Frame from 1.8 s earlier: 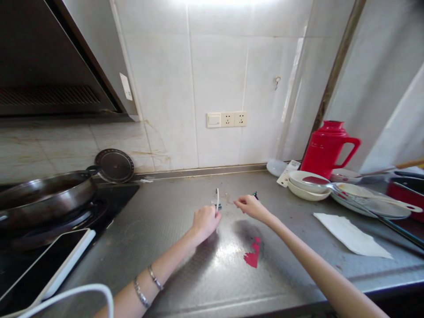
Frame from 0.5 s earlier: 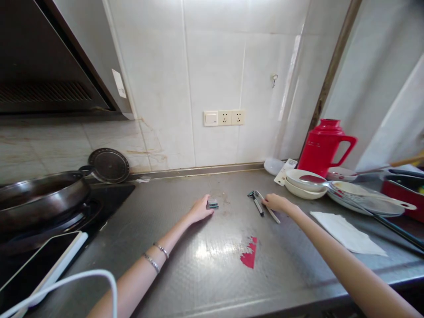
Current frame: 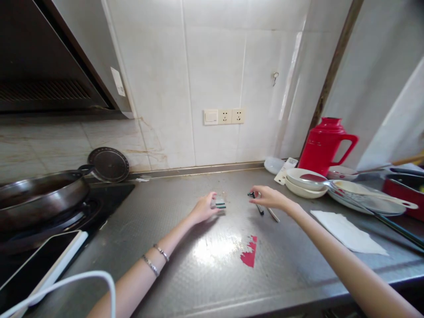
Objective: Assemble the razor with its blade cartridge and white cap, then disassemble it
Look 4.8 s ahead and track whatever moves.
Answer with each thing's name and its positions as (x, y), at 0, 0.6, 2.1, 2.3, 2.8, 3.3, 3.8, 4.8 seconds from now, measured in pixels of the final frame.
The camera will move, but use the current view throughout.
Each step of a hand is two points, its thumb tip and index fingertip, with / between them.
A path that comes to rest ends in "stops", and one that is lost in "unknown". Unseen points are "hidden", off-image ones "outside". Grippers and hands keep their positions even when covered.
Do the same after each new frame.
clear plastic case of spare blades: (219, 204) (236, 208) (270, 202) stops
left hand: (220, 211)/(218, 195) (234, 217)/(232, 199) (202, 208)/(203, 207) (201, 209)/(202, 207) (195, 204)/(194, 200) (191, 204)/(190, 200) stops
right hand: (251, 202)/(251, 195) (243, 215)/(236, 203) (257, 193)/(251, 187) (236, 195)/(231, 189) (219, 204)/(217, 198) (219, 204)/(217, 200) (220, 203)/(218, 199) (250, 196)/(249, 195)

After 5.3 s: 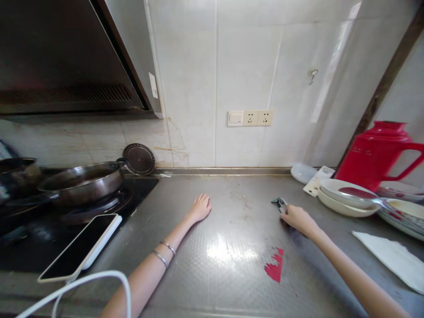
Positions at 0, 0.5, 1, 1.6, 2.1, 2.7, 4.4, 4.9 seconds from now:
black and silver razor handle: (281, 208) (265, 198) (236, 196) (224, 205) (214, 208) (214, 206) (213, 199) (213, 199)
white toothbrush: (284, 202) (284, 202) (284, 202) (284, 202) (284, 202) (295, 217) (231, 213) (230, 211)
dark green razor blade cartridge: (275, 201) (258, 187) (228, 184) (220, 190) (212, 194) stops
left hand: (210, 204)/(210, 198) (215, 192)/(216, 198) (236, 192)/(236, 200) (224, 199)/(223, 206) (215, 202)/(212, 205) (216, 207)/(211, 209) (228, 210)/(223, 211) (230, 211)/(228, 211)
right hand: (283, 214)/(286, 216) (267, 201)/(269, 202) (239, 201)/(241, 203) (240, 207)/(242, 210) (286, 210)/(287, 214) (297, 220)/(301, 225) (303, 212)/(289, 203) (312, 219)/(297, 208)

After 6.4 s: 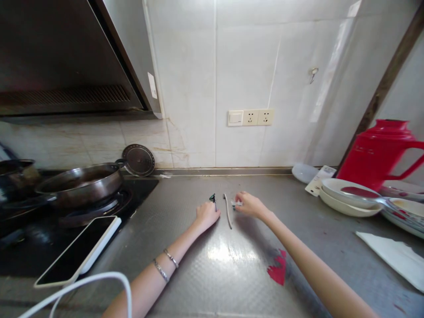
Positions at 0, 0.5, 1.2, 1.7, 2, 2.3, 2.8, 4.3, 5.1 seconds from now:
black and silver razor handle: (215, 205) (217, 205) (216, 209) (216, 209) (216, 209) (216, 209) (216, 209) (220, 195) (231, 205)
dark green razor blade cartridge: (212, 197) (214, 197) (214, 197) (214, 197) (214, 197) (214, 197) (214, 197) (220, 182) (231, 187)
left hand: (217, 211)/(213, 211) (220, 209)/(215, 211) (192, 198)/(188, 197) (192, 199)/(188, 196) (192, 199)/(188, 196) (192, 200)/(188, 196) (193, 197)/(190, 193) (219, 204)/(219, 210) (223, 205)/(223, 216)
right hand: (238, 207)/(236, 202) (229, 211)/(234, 216) (267, 203)/(265, 202) (268, 204)/(264, 201) (268, 204)/(265, 201) (268, 204)/(265, 201) (268, 204)/(265, 200) (236, 193)/(232, 195) (233, 189)/(227, 197)

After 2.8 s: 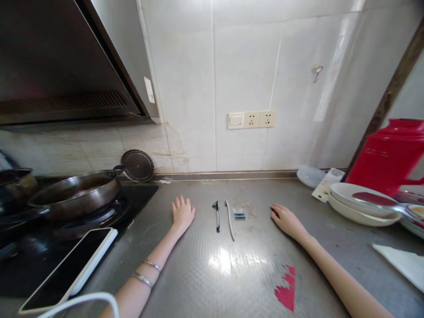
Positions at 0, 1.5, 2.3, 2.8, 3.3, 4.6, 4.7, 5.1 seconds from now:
black and silver razor handle: (217, 218) (221, 204) (233, 216) (229, 227) (229, 231) (234, 224) (235, 223) (238, 219)
dark green razor blade cartridge: (215, 205) (221, 191) (233, 197) (224, 207) (222, 211) (214, 210) (213, 211) (215, 217)
left hand: (192, 206)/(189, 201) (220, 214)/(220, 222) (224, 217)/(224, 229) (217, 198)/(227, 204) (220, 201)/(231, 204) (214, 201)/(218, 202) (212, 200)/(217, 202) (213, 196)/(216, 199)
right hand: (273, 213)/(270, 208) (238, 202)/(234, 204) (235, 200)/(228, 207) (227, 208)/(224, 218) (223, 210)/(226, 223) (230, 206)/(228, 216) (232, 205)/(229, 214) (233, 203)/(230, 211)

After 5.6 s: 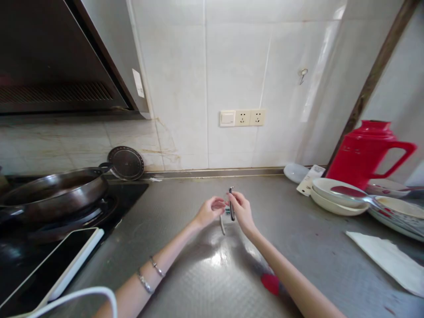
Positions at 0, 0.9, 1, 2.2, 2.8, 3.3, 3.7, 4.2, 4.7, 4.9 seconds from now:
black and silver razor handle: (231, 204) (209, 198) (210, 198) (212, 210) stops
white toothbrush: (222, 223) (222, 223) (217, 208) (221, 206) (216, 216) (217, 218) (217, 221) (225, 220) stops
left hand: (227, 211)/(225, 203) (216, 203)/(213, 205) (216, 204)/(214, 206) (218, 213)/(220, 211) (216, 213)/(219, 214) stops
right hand: (229, 195)/(227, 195) (219, 214)/(220, 208) (219, 216)/(218, 209) (256, 213)/(233, 199) (257, 214)/(234, 204) (254, 211)/(233, 205) (252, 211)/(232, 204) (254, 212)/(234, 205) stops

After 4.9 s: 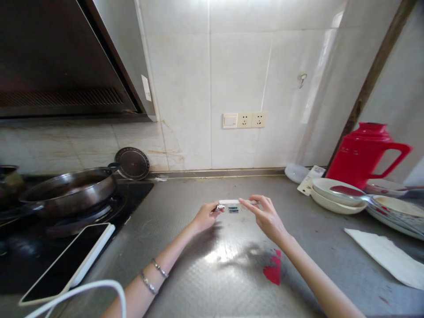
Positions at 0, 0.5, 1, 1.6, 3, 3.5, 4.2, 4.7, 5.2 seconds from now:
white toothbrush: (238, 201) (235, 204) (237, 205) (240, 205) (239, 203) (238, 206) (239, 205) (245, 198) (235, 216)
left hand: (221, 211)/(224, 212) (222, 211)/(225, 213) (221, 211)/(225, 213) (220, 211)/(223, 213) (222, 211)/(225, 213) (222, 210)/(224, 213) (223, 212)/(227, 214) (228, 218)/(224, 213) (229, 222)/(224, 217)
right hand: (258, 208)/(241, 201) (256, 209)/(237, 202) (257, 210)/(239, 203) (259, 211)/(242, 204) (259, 212)/(240, 203) (259, 213)/(241, 204) (258, 213)/(240, 203) (249, 209)/(244, 195) (234, 220)/(231, 216)

